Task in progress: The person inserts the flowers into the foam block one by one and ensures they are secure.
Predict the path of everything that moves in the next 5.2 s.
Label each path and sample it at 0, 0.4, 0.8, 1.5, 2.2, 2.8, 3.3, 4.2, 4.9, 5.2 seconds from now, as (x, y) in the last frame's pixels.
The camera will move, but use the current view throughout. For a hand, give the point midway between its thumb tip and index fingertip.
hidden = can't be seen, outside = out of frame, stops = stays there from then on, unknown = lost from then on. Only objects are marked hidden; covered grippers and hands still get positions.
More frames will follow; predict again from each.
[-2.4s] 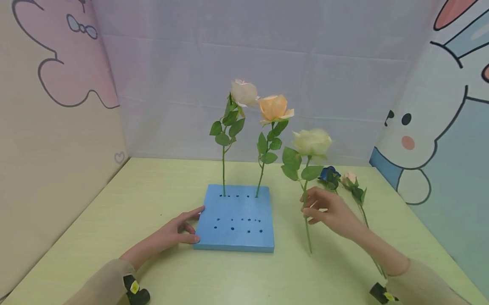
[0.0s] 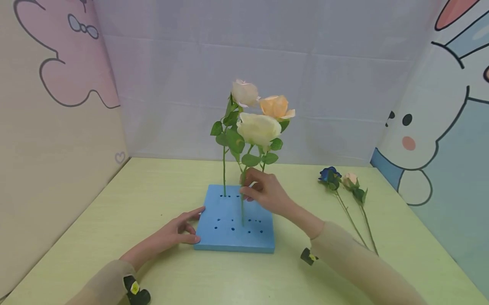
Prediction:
cream white rose: (258, 130) (245, 129) (235, 129) (231, 133) (229, 137) (230, 138) stops
right hand: (240, 189) (228, 187) (216, 186) (214, 188) (214, 194) (215, 195) (215, 195) stops

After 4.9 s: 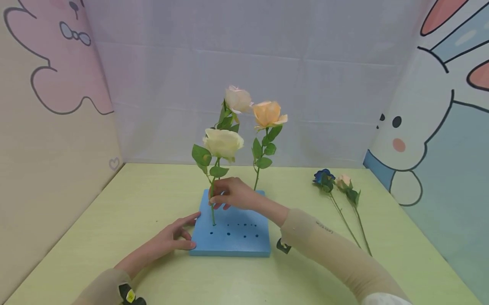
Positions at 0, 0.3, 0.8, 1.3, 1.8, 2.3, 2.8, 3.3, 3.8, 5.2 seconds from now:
right hand: (210, 202) (210, 204) (227, 202) (268, 191) (304, 182) (324, 182) (335, 187) (338, 194) (344, 200) (338, 216)

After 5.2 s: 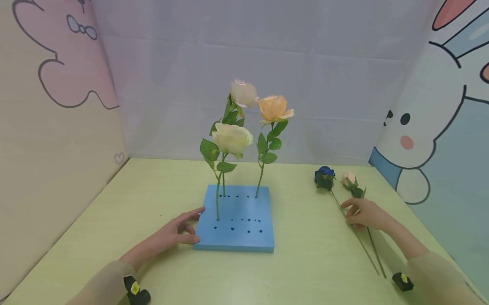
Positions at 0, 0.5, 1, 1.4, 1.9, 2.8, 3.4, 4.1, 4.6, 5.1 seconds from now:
blue rose: (325, 177) (315, 178) (316, 174) (321, 148) (320, 120) (285, 106) (258, 112) (251, 115) (248, 116) (246, 121)
right hand: (343, 214) (342, 216) (336, 215) (334, 200) (316, 187) (266, 173) (247, 175) (241, 175) (240, 176) (239, 181)

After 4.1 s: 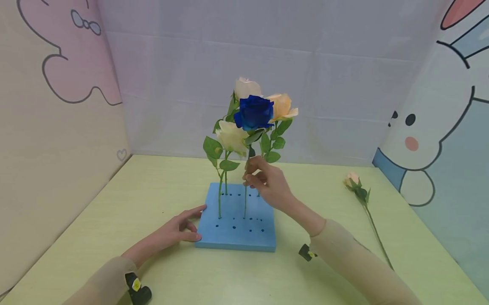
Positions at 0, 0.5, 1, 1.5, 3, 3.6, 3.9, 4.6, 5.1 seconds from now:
blue rose: (254, 114) (252, 114) (249, 119) (250, 122) (247, 121) (248, 123) stops
right hand: (244, 174) (243, 174) (242, 179) (241, 183) (240, 183) (240, 185) (240, 187) (244, 187) (254, 186)

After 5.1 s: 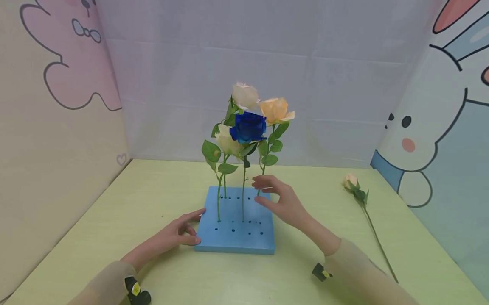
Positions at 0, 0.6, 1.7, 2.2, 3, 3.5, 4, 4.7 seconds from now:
right hand: (252, 189) (275, 189) (339, 190) (356, 196) (365, 212) (368, 220) stops

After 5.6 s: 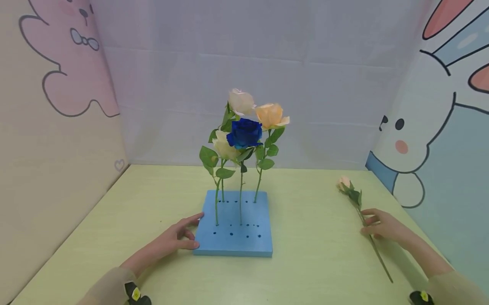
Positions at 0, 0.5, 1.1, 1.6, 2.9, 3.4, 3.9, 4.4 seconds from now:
peach rosebud with dark leaves: (345, 185) (338, 184) (330, 173) (330, 157) (290, 130) (290, 122) (276, 123) (273, 124)
right hand: (361, 220) (355, 220) (343, 214) (334, 206) (286, 196) (276, 188) (268, 185) (264, 183)

